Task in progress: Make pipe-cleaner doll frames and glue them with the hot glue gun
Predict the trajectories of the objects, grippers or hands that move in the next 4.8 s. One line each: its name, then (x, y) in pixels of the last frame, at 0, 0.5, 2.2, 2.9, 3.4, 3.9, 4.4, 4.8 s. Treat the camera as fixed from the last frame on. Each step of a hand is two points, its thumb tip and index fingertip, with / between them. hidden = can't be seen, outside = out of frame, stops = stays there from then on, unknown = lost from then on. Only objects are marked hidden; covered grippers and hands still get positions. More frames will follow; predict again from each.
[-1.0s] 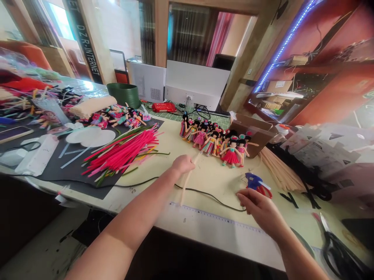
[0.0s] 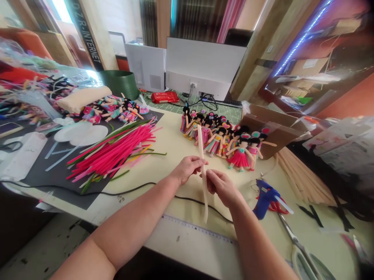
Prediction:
beige pipe cleaners: (204, 173) (199, 166) (201, 170) (208, 178) (211, 177) (210, 180) (210, 180) (215, 182)
left hand: (207, 161)/(208, 164) (200, 154)/(201, 157) (203, 156)/(204, 160) (211, 163)/(212, 167) (214, 167)/(214, 171) (216, 171)/(213, 175) (215, 169)/(213, 174) (219, 172)/(221, 172)
right hand: (207, 169)/(205, 181) (202, 178)/(206, 184) (242, 111)/(240, 112) (206, 170)/(206, 176) (213, 170)/(215, 170) (215, 173)/(215, 175) (216, 172)/(215, 173) (221, 171)/(220, 174)

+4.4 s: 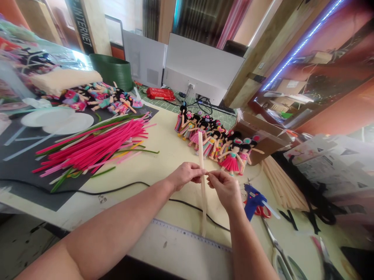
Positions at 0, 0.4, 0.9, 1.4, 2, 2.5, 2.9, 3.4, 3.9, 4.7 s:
beige pipe cleaners: (203, 182) (207, 184) (207, 181) (207, 182) (200, 180) (201, 178) (200, 176) (198, 173) (202, 179) (201, 182)
left hand: (209, 171)/(207, 176) (213, 175)/(214, 175) (210, 170)/(211, 169) (210, 171)/(211, 172) (204, 168)/(204, 170) (203, 166)/(205, 169) (203, 164)/(204, 168) (202, 160)/(204, 162) (209, 169)/(209, 170) (205, 166)/(205, 170)
right hand: (210, 174)/(208, 175) (215, 174)/(213, 177) (217, 170)/(217, 171) (219, 173)/(218, 174) (306, 118)/(298, 126) (270, 119)/(270, 123) (254, 101)/(248, 104) (199, 168)/(204, 169) (203, 172)/(206, 174) (202, 179)/(196, 173)

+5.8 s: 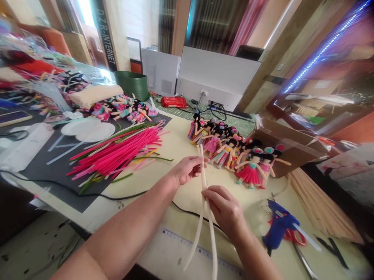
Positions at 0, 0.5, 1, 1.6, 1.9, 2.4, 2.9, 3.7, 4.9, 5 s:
beige pipe cleaners: (205, 201) (205, 200) (205, 201) (205, 206) (204, 205) (203, 207) (206, 201) (209, 192) (209, 180) (210, 179)
left hand: (205, 158)/(208, 161) (205, 156)/(207, 160) (207, 159)/(206, 163) (211, 165)/(210, 169) (212, 165)/(211, 170) (213, 167)/(211, 173) (212, 166)/(212, 170) (208, 162)/(207, 165) (202, 163)/(205, 164) (203, 162)/(205, 164)
right hand: (209, 197)/(201, 195) (209, 197)/(202, 195) (208, 198)/(198, 192) (207, 198)/(199, 196) (208, 199)/(197, 193) (207, 199)/(196, 195) (206, 198)/(200, 195) (207, 193)/(203, 190) (209, 183)/(205, 188) (211, 183)/(208, 185)

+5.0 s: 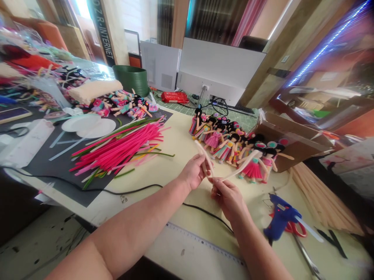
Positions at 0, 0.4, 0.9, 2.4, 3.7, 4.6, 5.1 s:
beige pipe cleaners: (212, 174) (210, 176) (207, 174) (207, 174) (204, 177) (202, 180) (205, 170)
left hand: (205, 157)/(207, 159) (203, 154)/(205, 157) (204, 156)/(208, 158) (203, 149)/(209, 158) (199, 150)/(201, 156) (202, 152)/(203, 157) (203, 149)/(205, 158)
right hand: (214, 178)/(211, 180) (211, 180)/(207, 185) (208, 180)/(208, 186) (207, 181)/(209, 190) (208, 189)/(208, 182) (204, 190)/(204, 189) (207, 186)/(207, 189)

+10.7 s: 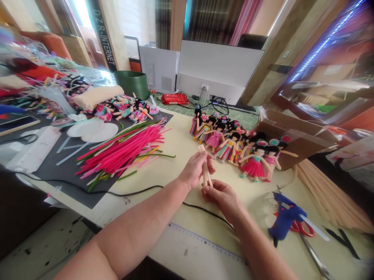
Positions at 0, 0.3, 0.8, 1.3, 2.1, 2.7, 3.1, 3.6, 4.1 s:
left hand: (207, 151)/(210, 157) (211, 152)/(214, 153) (210, 153)/(210, 157) (209, 152)/(205, 155) (204, 149)/(201, 152) (202, 147)/(199, 152) (201, 146)/(198, 151) stops
right hand: (204, 186)/(204, 190) (208, 185)/(206, 187) (207, 184)/(204, 184) (207, 185)/(203, 184) (205, 186)/(203, 186) (206, 185)/(204, 187) (205, 186)/(204, 190) (206, 186)/(204, 188) (211, 181)/(208, 185)

